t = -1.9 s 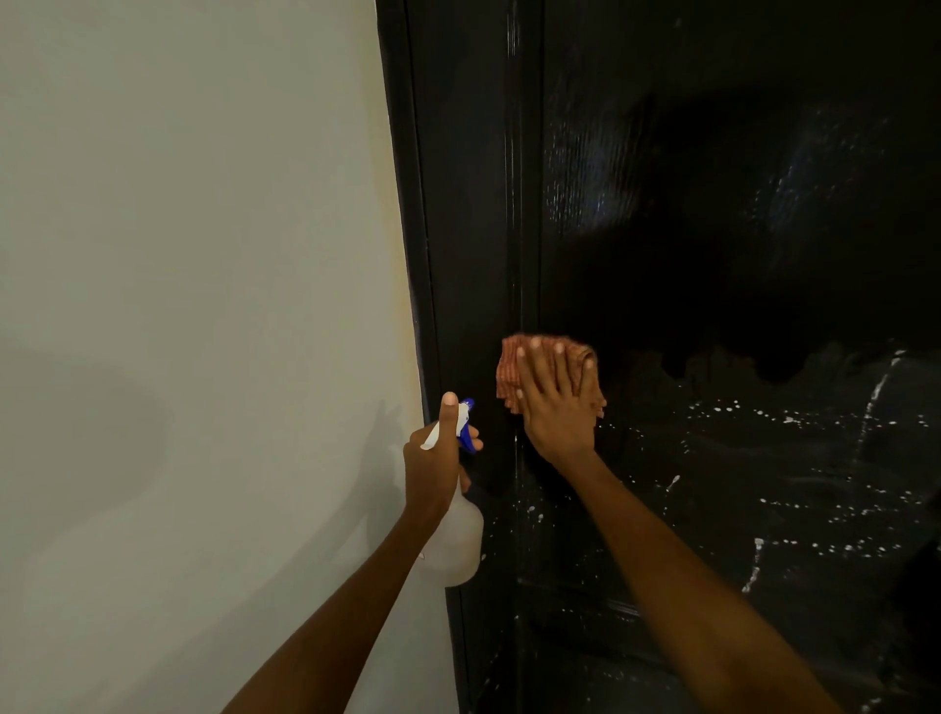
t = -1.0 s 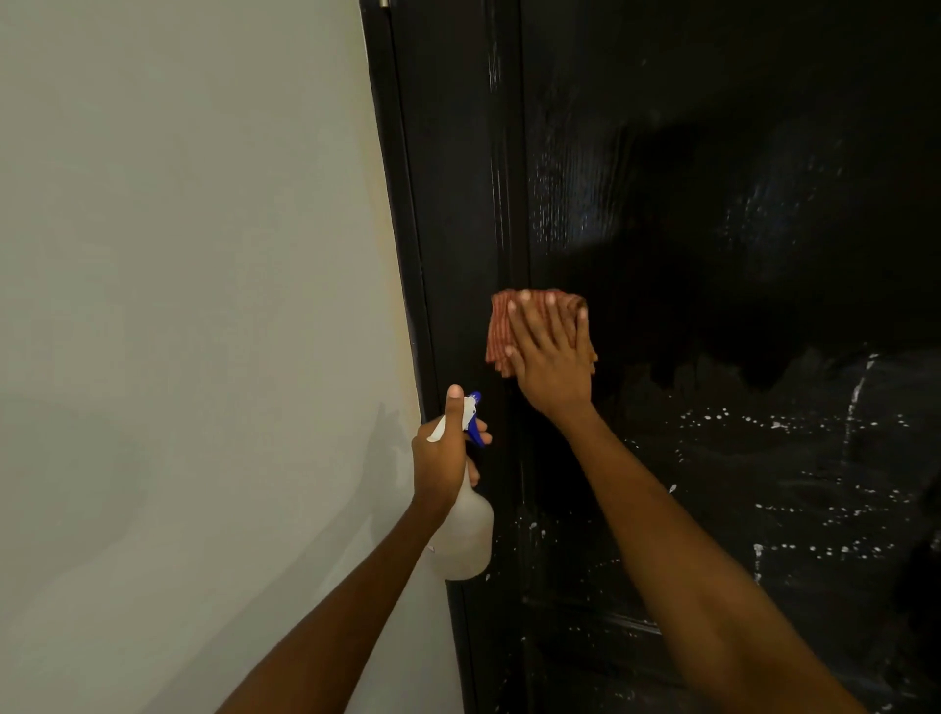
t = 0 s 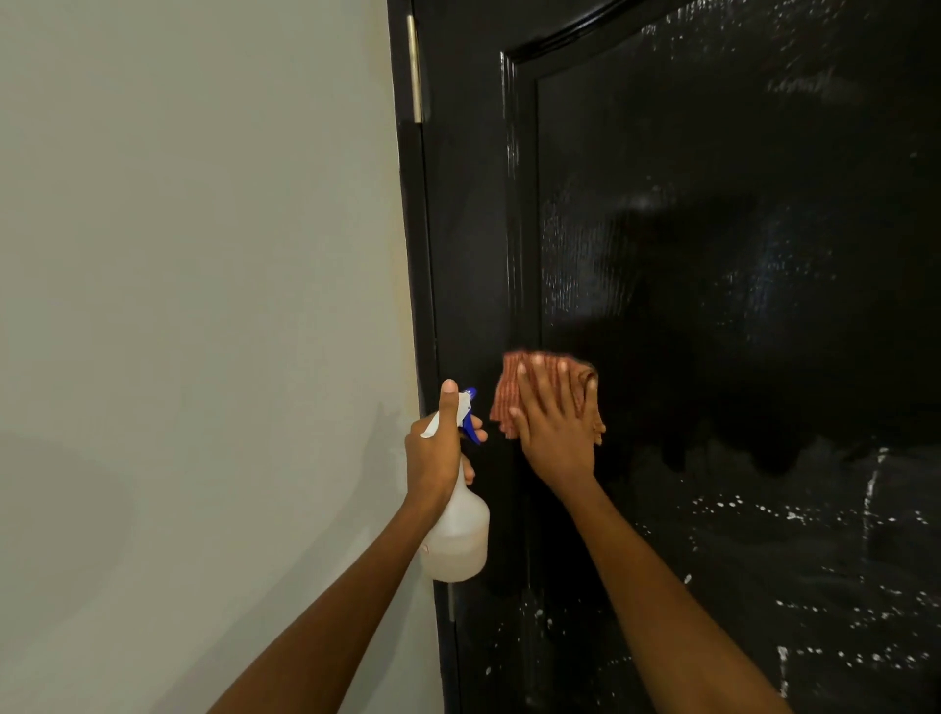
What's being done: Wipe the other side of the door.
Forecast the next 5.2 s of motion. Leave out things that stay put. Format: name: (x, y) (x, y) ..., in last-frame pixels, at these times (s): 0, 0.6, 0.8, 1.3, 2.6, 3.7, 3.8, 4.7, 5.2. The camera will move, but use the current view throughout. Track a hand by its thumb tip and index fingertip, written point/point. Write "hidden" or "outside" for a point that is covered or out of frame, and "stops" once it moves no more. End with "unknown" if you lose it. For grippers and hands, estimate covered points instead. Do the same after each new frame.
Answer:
white spray bottle with blue trigger: (459, 508) (552, 565) (554, 577) (639, 582) (860, 535) (879, 553) (876, 572) (881, 636) (838, 658)
red checked cloth: (547, 396) (825, 408) (671, 444) (900, 484) outside outside outside outside outside
left hand: (445, 390)/(472, 423) (547, 445)/(572, 482) (548, 453)/(572, 491) (647, 454)/(669, 497) (875, 394)/(897, 448) (900, 421)/(923, 476) (896, 441)/(920, 493) (903, 499)/(921, 552) (850, 519)/(863, 580)
right hand: (518, 410)/(533, 363) (779, 405)/(848, 382) (631, 459)/(646, 415) (867, 477)/(931, 449) outside outside outside outside outside

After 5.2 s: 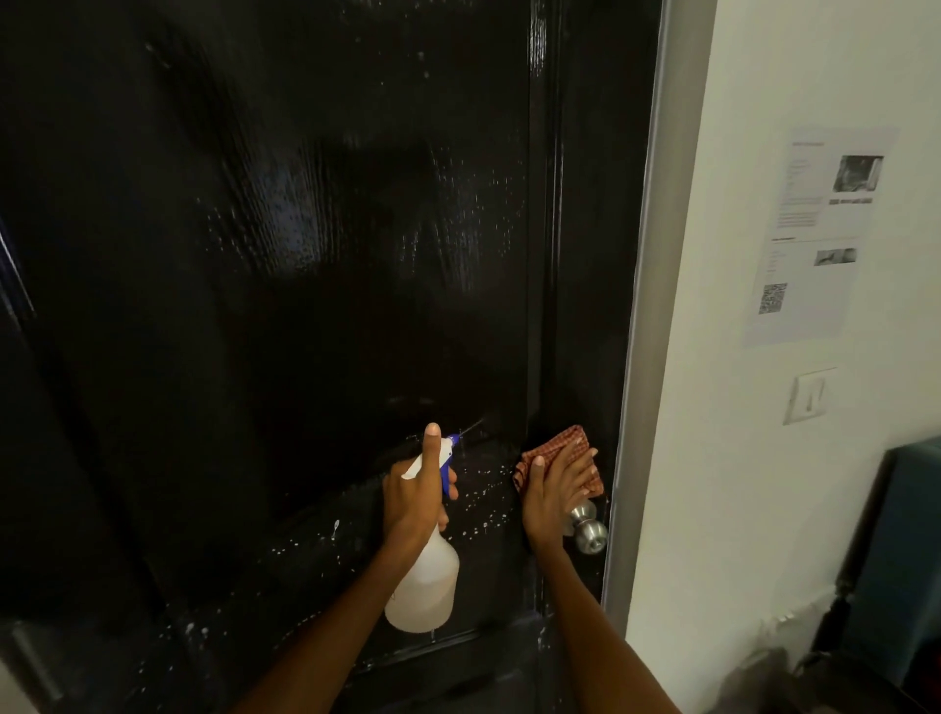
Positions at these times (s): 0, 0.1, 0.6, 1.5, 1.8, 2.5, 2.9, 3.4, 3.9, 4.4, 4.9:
white spray bottle with blue trigger: (428, 556) (421, 564) (359, 604) (234, 698) outside outside outside outside outside outside outside
red checked cloth: (559, 465) (555, 464) (453, 459) (350, 524) (460, 501) (390, 539) (280, 569) (297, 640) (239, 566) (242, 645) (174, 622)
left hand: (433, 431)/(453, 479) (421, 438)/(442, 484) (332, 483)/(366, 514) (205, 561)/(254, 590) (172, 594)/(224, 614) (147, 620)/(199, 638) (117, 650)/(149, 658) outside outside outside outside
right hand: (538, 455)/(576, 440) (531, 453)/(572, 437) (416, 475)/(424, 430) (333, 556)/(322, 508) (439, 489)/(483, 473) (361, 560)/(375, 513) (260, 626)/(220, 590) (259, 674)/(243, 649) (183, 604)/(173, 566) (225, 689)/(190, 669) (137, 679)/(107, 649)

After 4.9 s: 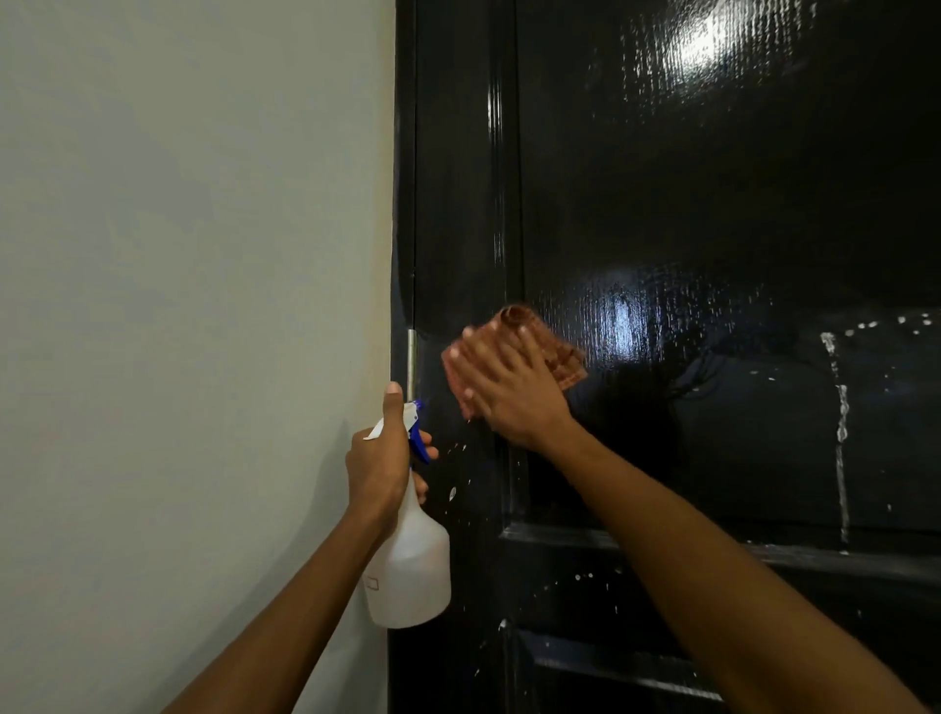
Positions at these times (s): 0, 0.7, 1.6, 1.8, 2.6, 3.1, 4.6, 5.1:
white spray bottle with blue trigger: (410, 537) (393, 545) (416, 608) (417, 621) (383, 516) (373, 517) (340, 667) outside
red checked cloth: (512, 359) (505, 358) (530, 519) (543, 549) (511, 386) (512, 403) (454, 512) (540, 486)
left hand: (390, 392)/(425, 440) (385, 394)/(420, 443) (412, 450)/(445, 498) (411, 457)/(445, 504) (347, 375)/(388, 418) (351, 371)/(386, 420) (333, 500)/(372, 540) (373, 551)/(405, 580)
right hand: (471, 408)/(460, 363) (463, 382)/(469, 333) (500, 572)/(492, 507) (512, 588)/(499, 525) (472, 406)/(477, 359) (472, 423)/(478, 376) (412, 571)/(401, 517) (499, 503)/(501, 449)

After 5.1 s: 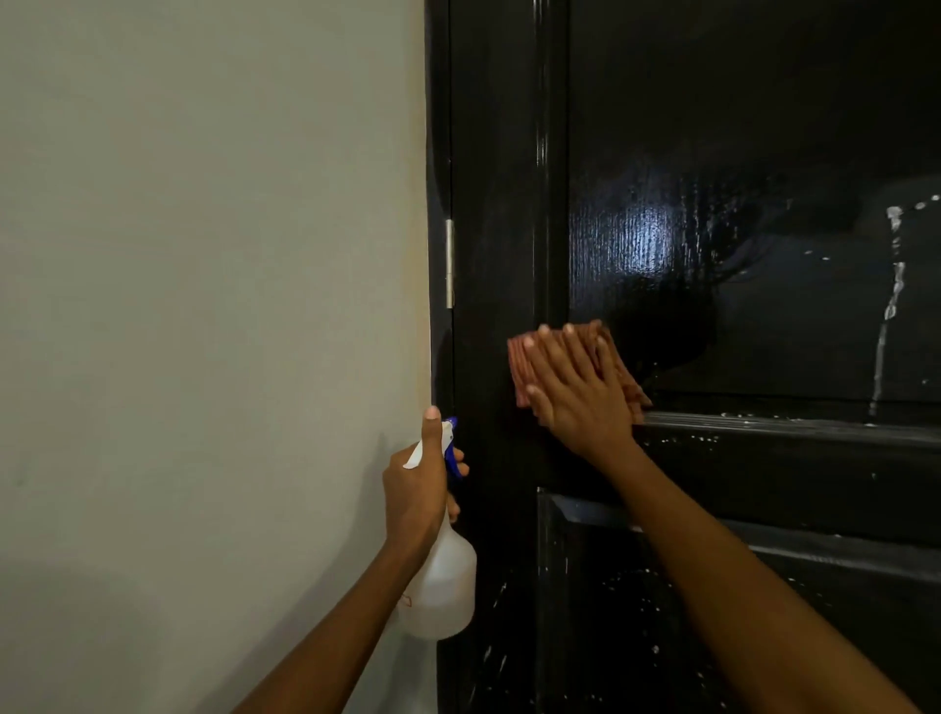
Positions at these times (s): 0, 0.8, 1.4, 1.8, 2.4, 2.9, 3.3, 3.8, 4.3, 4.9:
white spray bottle with blue trigger: (441, 552) (482, 546) (488, 547) (476, 528) (493, 445) (541, 464) (578, 429) (688, 391) (807, 351) (906, 375)
red checked cloth: (576, 371) (670, 451) (670, 452) (578, 429) (580, 269) (676, 361) (913, 227) outside outside outside
left hand: (427, 417)/(455, 444) (468, 412)/(494, 446) (478, 411)/(502, 447) (463, 389)/(487, 421) (486, 308)/(510, 346) (539, 324)/(563, 366) (570, 284)/(601, 332) (700, 229)/(728, 303) (837, 159)/(861, 244) outside
right hand: (535, 387)/(539, 337) (628, 455)/(646, 409) (625, 452)/(636, 411) (535, 452)/(542, 395) (537, 278)/(546, 231) (643, 383)/(639, 333) (830, 202)/(910, 158) outside outside outside

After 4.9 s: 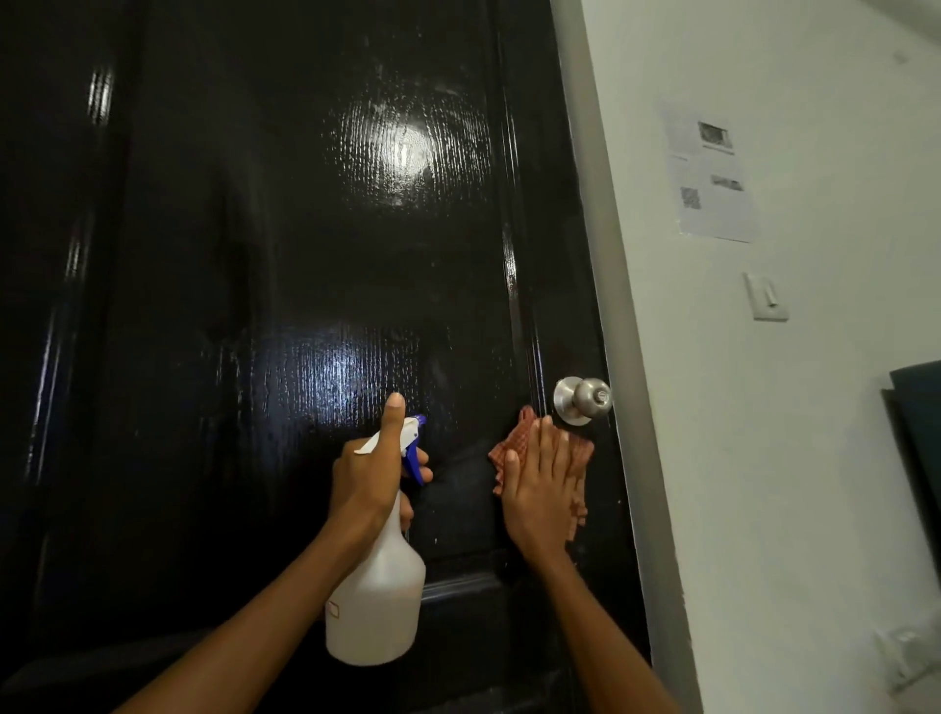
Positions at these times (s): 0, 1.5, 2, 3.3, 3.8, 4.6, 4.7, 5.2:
white spray bottle with blue trigger: (382, 562) outside outside outside outside outside outside (410, 701)
red checked cloth: (541, 468) (404, 546) (397, 542) (229, 655) (540, 614) (571, 594) (545, 591) (577, 482)
left hand: (396, 392)/(427, 461) (175, 520)/(225, 583) (99, 595)/(157, 650) (31, 677)/outside (159, 652)/outside (311, 590)/(347, 662) (333, 584)/(367, 656) (431, 517)/(461, 587)
right hand: (513, 451)/(541, 419) (354, 573)/(363, 511) (340, 541)/(377, 491) (163, 705)/(178, 624) (503, 603)/(530, 568) (536, 577)/(563, 544) (510, 572)/(543, 537) (544, 471)/(569, 438)

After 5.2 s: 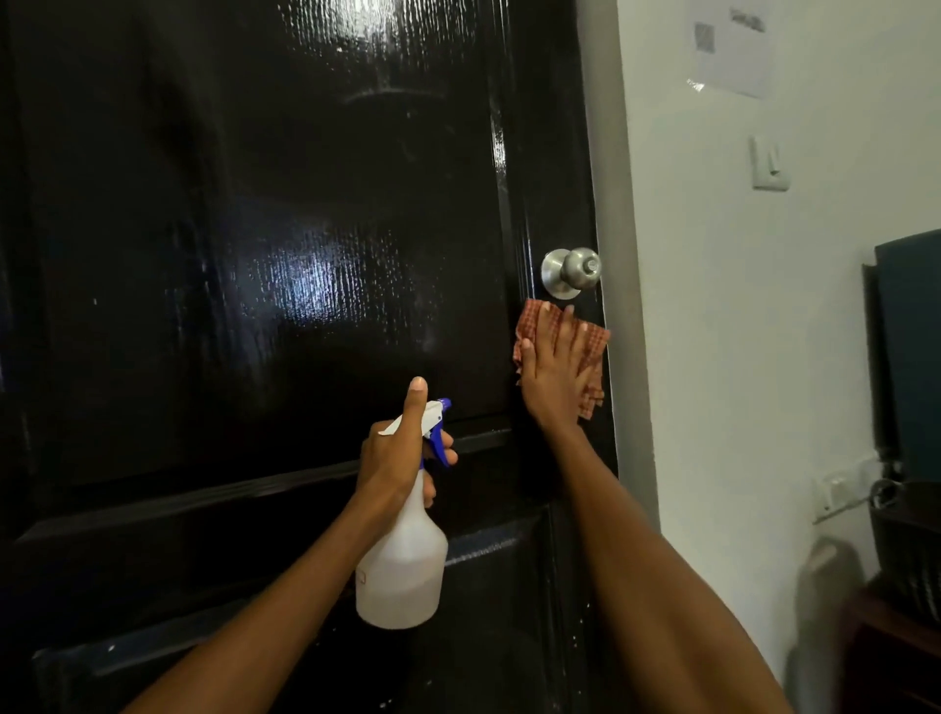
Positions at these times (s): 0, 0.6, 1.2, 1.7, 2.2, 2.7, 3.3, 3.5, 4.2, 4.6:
white spray bottle with blue trigger: (407, 534) (428, 493) (440, 517) (442, 482) (436, 563) (426, 678) outside outside outside outside
red checked cloth: (562, 353) (566, 366) (584, 480) (580, 330) (578, 471) (586, 584) (596, 552) (540, 526) (487, 546) (91, 626)
left hand: (419, 380)/(450, 445) (432, 351)/(463, 412) (445, 377)/(474, 434) (443, 341)/(478, 401) (436, 425)/(470, 479) (425, 523)/(460, 570) (361, 568)/(399, 610) (328, 577)/(372, 614) outside outside
right hand: (529, 344)/(555, 311) (527, 337)/(572, 320) (554, 452)/(595, 437) (551, 294)/(593, 286) (550, 461)/(584, 440) (558, 552)/(603, 550) (584, 524)/(620, 519) (511, 505)/(548, 480) (439, 516)/(490, 501) (18, 700)/(4, 625)

